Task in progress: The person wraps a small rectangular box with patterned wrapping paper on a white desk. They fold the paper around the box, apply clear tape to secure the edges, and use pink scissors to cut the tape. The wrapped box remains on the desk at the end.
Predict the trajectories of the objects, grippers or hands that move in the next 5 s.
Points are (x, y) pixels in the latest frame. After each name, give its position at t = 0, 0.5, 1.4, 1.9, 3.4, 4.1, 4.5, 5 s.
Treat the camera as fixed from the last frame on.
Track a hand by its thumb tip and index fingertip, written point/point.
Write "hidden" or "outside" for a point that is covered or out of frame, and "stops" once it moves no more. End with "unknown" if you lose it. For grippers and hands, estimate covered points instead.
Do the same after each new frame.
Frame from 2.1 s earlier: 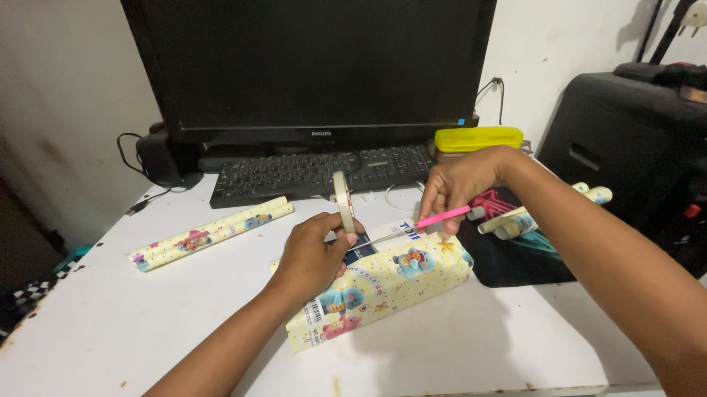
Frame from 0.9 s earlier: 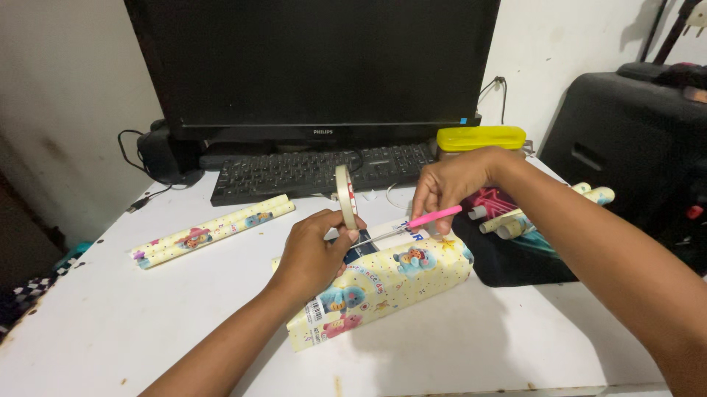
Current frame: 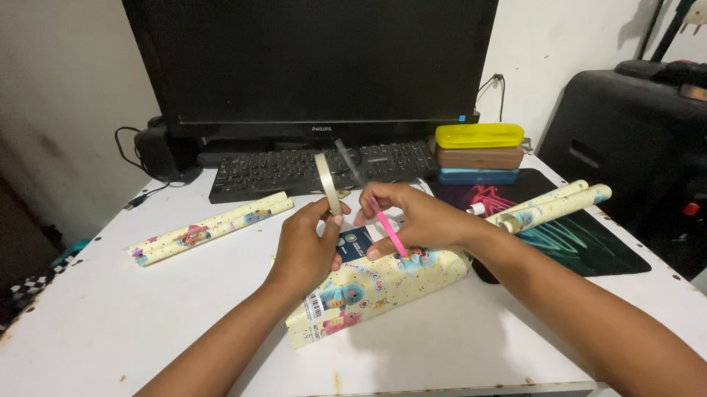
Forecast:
clear tape roll: (327, 184) (321, 185) (368, 169) (383, 154) (404, 175) (401, 173) (405, 185) (406, 196)
pink-handled scissors: (373, 203) (370, 198) (450, 147) (450, 153) (484, 162) (452, 176) (451, 196) (437, 207)
box in yellow patterned wrapping paper: (373, 276) (378, 277) (385, 277) (385, 277) (385, 277) (385, 277) (385, 277) (389, 287)
left hand: (341, 217)/(347, 215) (339, 218)/(344, 217) (390, 201)/(395, 194) (403, 187)/(405, 180) (416, 219)/(426, 198) (418, 179)/(421, 157) (418, 221)/(424, 179) (416, 236)/(423, 192)
right hand: (370, 261)/(374, 222) (356, 248)/(370, 218) (414, 188)/(429, 168) (410, 193)/(431, 176) (435, 200)/(451, 189) (428, 217)/(437, 203) (430, 241)/(439, 224) (425, 252)/(424, 233)

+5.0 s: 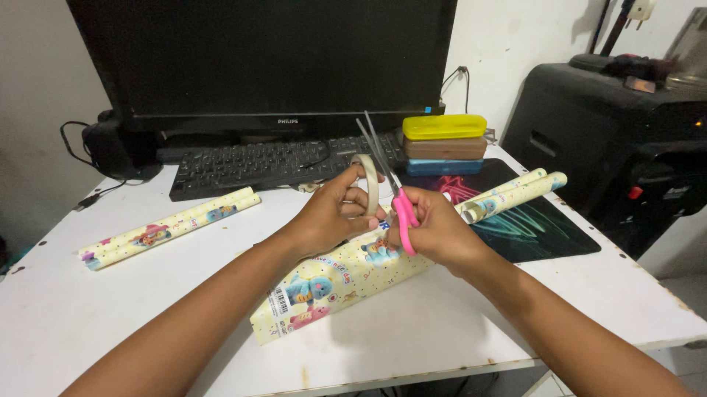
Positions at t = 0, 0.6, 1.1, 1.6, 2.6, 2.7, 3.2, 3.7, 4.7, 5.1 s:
pink-handled scissors: (397, 194) (376, 198) (382, 202) (421, 177) (425, 201) (424, 200) (445, 164) (392, 136) (403, 155) (401, 165)
box in yellow patterned wrapping paper: (345, 276) (345, 276) (342, 274) (341, 268) (337, 263) (338, 263) (338, 264) (338, 265) (339, 258) (340, 258)
left hand: (377, 224)/(383, 180) (378, 229)/(379, 181) (373, 232)/(381, 182) (365, 228)/(371, 215) (360, 218)/(368, 212) (360, 217)/(368, 209) (348, 224)/(368, 203) (359, 221)/(359, 198) (386, 293)/(379, 242) (376, 299)/(383, 247)
right hand: (386, 239)/(385, 221) (381, 247)/(373, 227) (374, 247)/(384, 229) (418, 222)/(428, 199) (455, 223)/(427, 216) (454, 223)/(422, 216) (457, 201)/(448, 190) (355, 178)/(380, 163) (362, 201)/(388, 175) (363, 209)/(389, 185)

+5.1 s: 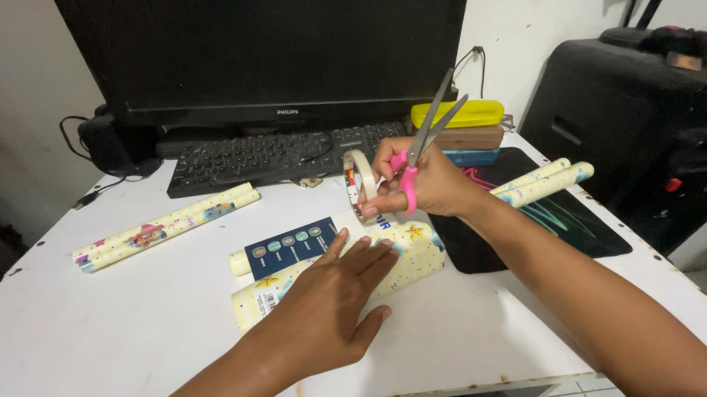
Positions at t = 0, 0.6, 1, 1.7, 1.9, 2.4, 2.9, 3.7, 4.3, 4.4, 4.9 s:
clear tape roll: (359, 184) (352, 184) (353, 181) (354, 176) (350, 176) (344, 174) (346, 174) (315, 149) (318, 154) (317, 155) (310, 158)
pink-handled scissors: (411, 161) (401, 173) (397, 170) (426, 164) (445, 190) (418, 194) (407, 201) (405, 156) (372, 177) (370, 177) (375, 136)
left hand: (381, 312)/(390, 254) (365, 311)/(391, 254) (354, 226)/(344, 180) (368, 215)/(376, 203) (365, 213)/(372, 206) (362, 205)/(369, 199) (363, 206)/(368, 205) (337, 182)/(342, 169) (339, 185)/(345, 178) (340, 183)/(346, 175) (332, 186)/(340, 178)
right hand: (368, 210)/(396, 183) (364, 212)/(391, 189) (361, 212)/(387, 185) (452, 206)/(426, 180) (480, 222)/(458, 211) (448, 220)/(429, 214) (439, 224)/(423, 221) (416, 187)/(416, 172) (372, 239)/(361, 196) (369, 238)/(363, 201) (351, 176)/(371, 165)

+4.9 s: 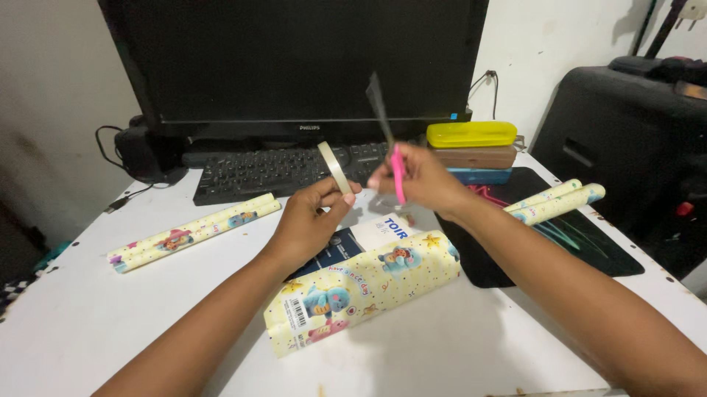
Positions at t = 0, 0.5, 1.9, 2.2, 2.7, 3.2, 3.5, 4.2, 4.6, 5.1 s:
clear tape roll: (335, 170) (329, 163) (319, 163) (313, 181) (304, 198) (309, 178) (316, 184) (305, 220) stops
pink-handled scissors: (394, 151) (365, 113) (351, 137) (343, 171) (340, 174) (354, 181) (362, 182) (352, 214) (351, 215) (343, 221)
left hand: (354, 197)/(361, 190) (332, 207)/(331, 199) (319, 220)/(323, 225) (320, 250)/(325, 252) (314, 264)/(322, 279) (280, 278)/(296, 282) (275, 278)/(259, 279) (281, 285)/(278, 279) (286, 289)/(292, 280) (286, 291)/(294, 282)
right hand: (371, 188)/(390, 178) (322, 165)/(353, 145) (315, 177)/(346, 159) (318, 217)/(345, 185) (308, 232)/(331, 192) (299, 219)/(339, 190) (309, 223)/(343, 189) (313, 262)/(335, 221) (314, 265)/(336, 220) (308, 269)/(333, 226)

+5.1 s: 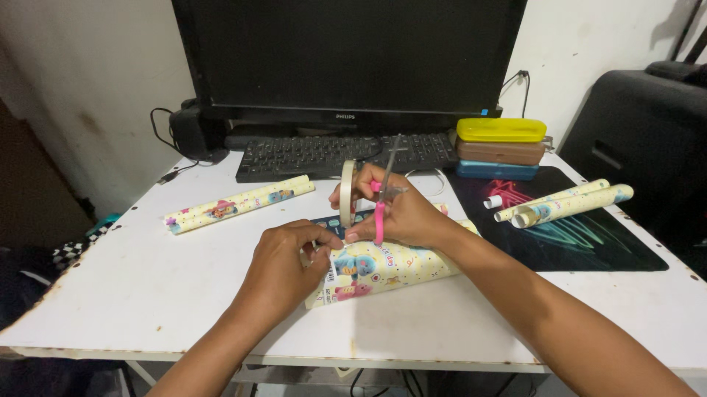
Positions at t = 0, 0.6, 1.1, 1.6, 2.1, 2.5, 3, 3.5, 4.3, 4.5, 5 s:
clear tape roll: (348, 193) (345, 195) (345, 193) (341, 191) (340, 191) (339, 191) (338, 192) (309, 211) (315, 184) (324, 192) (332, 193)
pink-handled scissors: (382, 196) (375, 202) (372, 199) (367, 202) (369, 199) (369, 199) (368, 198) (357, 213) (342, 216) (343, 211) (351, 196)
left hand: (327, 255)/(334, 248) (335, 255)/(331, 251) (344, 251)/(337, 250) (343, 252)/(338, 252) (342, 252)/(341, 255) (344, 257)/(344, 256) (346, 271)/(348, 267) (341, 246)/(343, 241) (295, 210)/(317, 193) (307, 188)/(332, 170) (351, 198)/(310, 166)
right hand: (348, 236)/(372, 200) (345, 241)/(367, 203) (346, 239)/(367, 203) (344, 236)/(364, 207) (344, 236)/(367, 204) (347, 236)/(367, 205) (344, 236)/(366, 204) (340, 231)/(357, 208) (336, 237)/(342, 216) (335, 238)/(346, 207) (344, 235)/(360, 206)

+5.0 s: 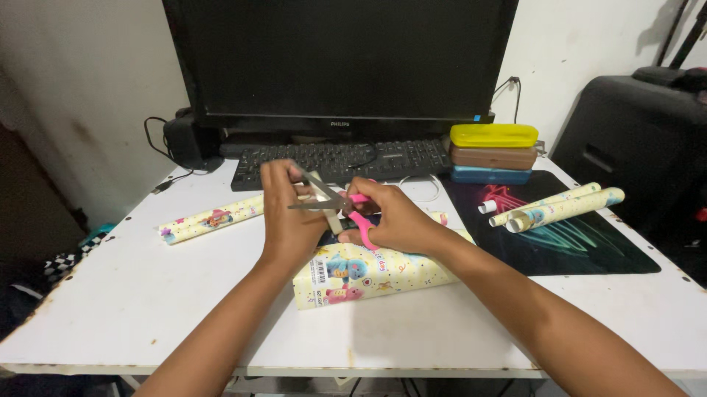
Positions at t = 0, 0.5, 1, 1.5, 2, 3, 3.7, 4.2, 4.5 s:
clear tape roll: (326, 202) (337, 197) (335, 197) (336, 196) (334, 192) stops
pink-handled scissors: (345, 204) (350, 202) (398, 203) (425, 205) (424, 209) (396, 217) (395, 221) (395, 216) (401, 214)
left hand: (346, 206)/(304, 175) (346, 238)/(350, 219) (340, 238)/(345, 224) (335, 239)/(356, 223) (333, 227)/(349, 218) (344, 246)/(361, 193) (341, 249)/(358, 187) (343, 243)/(356, 180) (343, 239)/(356, 179)
right hand: (339, 243)/(355, 214) (342, 238)/(357, 210) (405, 243)/(404, 220) (443, 246)/(435, 222) (447, 236)/(432, 224) (422, 244)/(425, 242) (418, 246)/(423, 247) (416, 248)/(428, 242) (423, 246)/(434, 233)

